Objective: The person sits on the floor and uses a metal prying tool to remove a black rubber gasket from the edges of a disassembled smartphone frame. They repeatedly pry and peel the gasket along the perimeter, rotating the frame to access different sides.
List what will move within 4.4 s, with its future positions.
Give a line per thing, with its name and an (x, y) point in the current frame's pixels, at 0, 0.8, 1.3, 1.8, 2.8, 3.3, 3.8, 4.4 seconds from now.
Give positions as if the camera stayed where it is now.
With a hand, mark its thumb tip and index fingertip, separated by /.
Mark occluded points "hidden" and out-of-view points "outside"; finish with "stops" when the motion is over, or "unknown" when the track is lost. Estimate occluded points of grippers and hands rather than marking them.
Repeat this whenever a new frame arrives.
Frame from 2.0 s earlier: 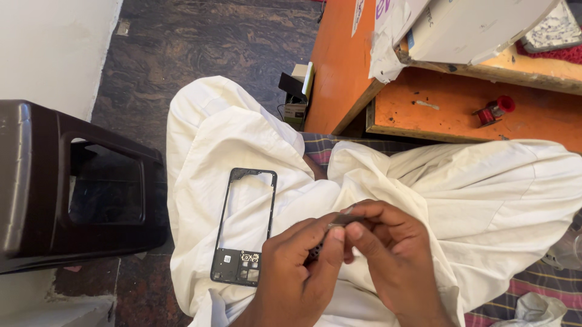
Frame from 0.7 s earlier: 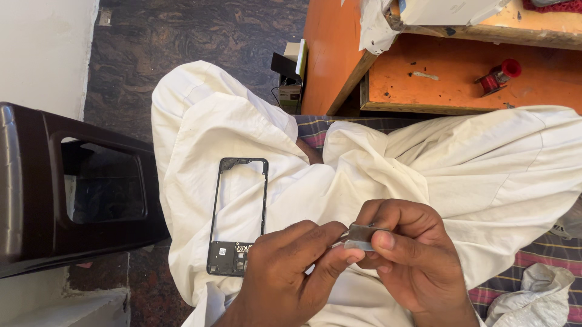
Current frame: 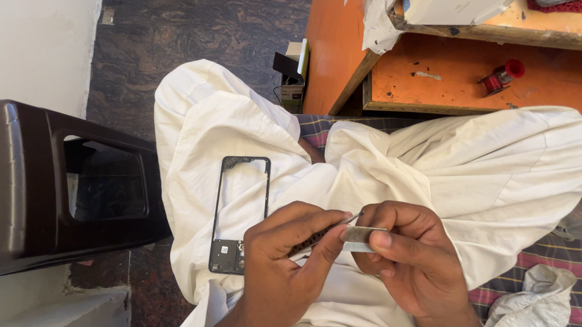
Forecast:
metal tweezers: (320, 236) (313, 243) (344, 240) (325, 235) (335, 227) (335, 225) (348, 221) (336, 194)
small metal razor blade: (362, 239) (409, 195) (435, 92) (425, 97) stops
left hand: (347, 233)/(348, 215) (347, 230)/(344, 222) (356, 241)/(362, 228) (328, 212)/(334, 199) (333, 234)/(337, 202) (333, 244)/(332, 225) (339, 239)/(340, 213) (225, 183)/(215, 169)
right hand: (387, 234)/(385, 249) (431, 201)/(424, 216) (440, 100)/(438, 109) (365, 202)/(355, 189) (334, 253)/(316, 220) (334, 256)/(333, 239) (340, 255)/(329, 229) (329, 206)/(323, 199)

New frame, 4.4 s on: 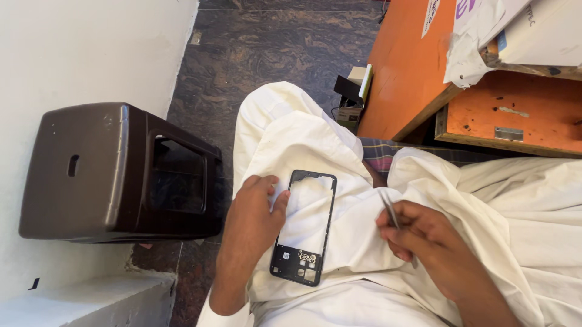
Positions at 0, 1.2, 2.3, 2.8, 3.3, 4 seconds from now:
black smartphone frame: (304, 227) (350, 265) (357, 295) (364, 306) (368, 313) (367, 314)
metal tweezers: (394, 221) (466, 252) (451, 270) (419, 285) (411, 290) (413, 291)
left hand: (287, 194)/(278, 179) (372, 230)/(380, 211) (397, 262)/(397, 238) (385, 285)/(406, 252) (399, 292)/(413, 257) (396, 298)/(410, 263)
right hand: (385, 231)/(378, 224) (444, 257)/(431, 254) (450, 278)/(452, 253) (424, 299)/(414, 277) (431, 296)/(427, 278) (426, 301)/(423, 284)

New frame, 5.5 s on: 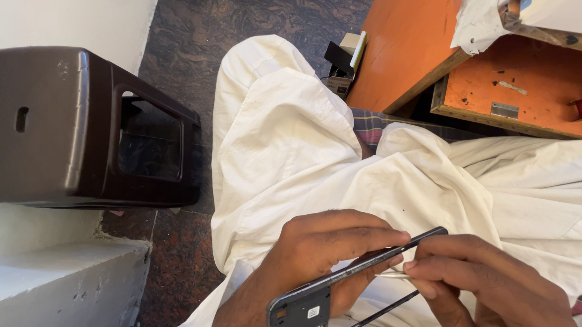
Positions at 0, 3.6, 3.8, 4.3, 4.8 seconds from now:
black smartphone frame: (356, 291) hidden hidden (308, 157) (352, 186)
metal tweezers: (398, 274) hidden hidden (385, 188) (426, 167)

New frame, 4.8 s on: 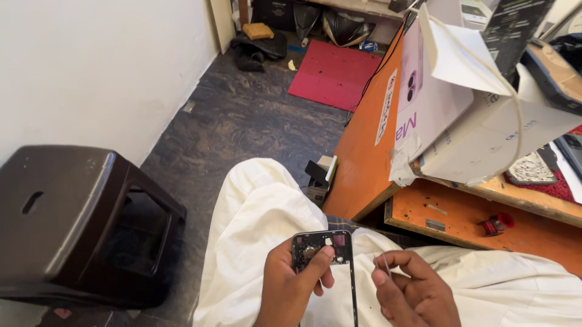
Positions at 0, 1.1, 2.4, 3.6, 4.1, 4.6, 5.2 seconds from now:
black smartphone frame: (326, 282) (354, 290) (346, 313) (365, 316) (369, 323) outside outside
metal tweezers: (387, 269) (407, 283) (412, 310) (394, 302) (396, 300) (408, 302) (438, 326)
left hand: (327, 248)/(329, 255) (307, 254)/(329, 240) (335, 277)/(339, 273) (353, 311)/(349, 259) (358, 319)/(354, 269) outside/(369, 283) (350, 313)/(362, 281)
right hand: (378, 280)/(380, 268) (393, 284)/(384, 285) (397, 316)/(396, 301) (387, 308)/(392, 300) (390, 307)/(392, 298) (405, 311)/(408, 299) (402, 320)/(407, 299)

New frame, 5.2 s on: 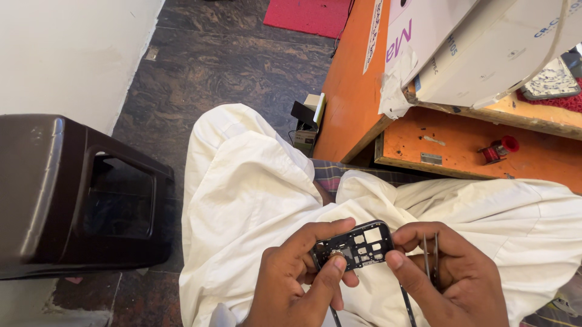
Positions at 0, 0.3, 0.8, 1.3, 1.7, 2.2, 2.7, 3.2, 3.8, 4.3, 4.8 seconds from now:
black smartphone frame: (366, 277) (355, 263) (328, 238) (331, 232) (339, 220) (332, 204) (298, 218) (286, 213) (280, 210) (286, 214) (274, 212)
metal tweezers: (432, 262) (419, 255) (414, 255) (415, 278) (417, 277) (415, 274) (380, 293) (370, 282) (374, 281) (321, 299) (318, 300)
left hand: (339, 262)/(352, 228) (319, 234)/(321, 197) (282, 201)/(276, 163) (297, 219)/(309, 197) (312, 232)/(321, 198) (323, 232)/(311, 179) (269, 193)/(328, 172) (242, 182)/(315, 167) (238, 184)/(307, 165) (256, 198)/(299, 169) (241, 206)/(284, 161)
right hand: (395, 259)/(400, 238) (396, 251)/(391, 240) (393, 258)/(380, 245) (404, 250)/(386, 236) (409, 242)/(392, 228) (387, 259)/(387, 240) (352, 290)/(346, 250) (362, 290)/(364, 268) (352, 287)/(351, 271) (319, 311)/(315, 300) (315, 310)/(311, 299)

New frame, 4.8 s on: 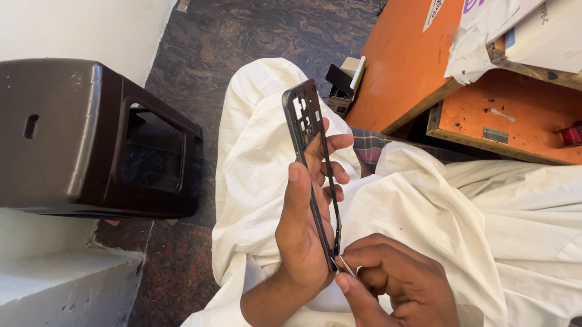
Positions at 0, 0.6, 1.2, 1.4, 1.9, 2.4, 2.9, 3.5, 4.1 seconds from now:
black smartphone frame: (318, 177) (330, 182) (332, 181) (328, 180) (319, 177) (306, 173) (313, 174) (314, 182) (325, 196)
metal tweezers: (350, 270) (354, 289) (356, 288) (365, 290) (371, 301) (369, 289) (359, 294) (362, 304) (361, 315)
left hand: (286, 167)/(331, 123) (286, 188)/(350, 116) (291, 194)/(350, 114) (284, 181)/(344, 114) (280, 185)/(332, 121) (257, 164)/(327, 113) (260, 165)/(337, 109) (266, 199)/(333, 118) (280, 229)/(337, 118)
right hand: (346, 279)/(343, 268) (347, 292)/(353, 289) (351, 291)/(355, 287) (354, 291)/(358, 285) (358, 297)/(356, 284) (367, 301)/(360, 272) (355, 301)/(361, 279) (359, 302)/(368, 292) (360, 309)/(366, 320)

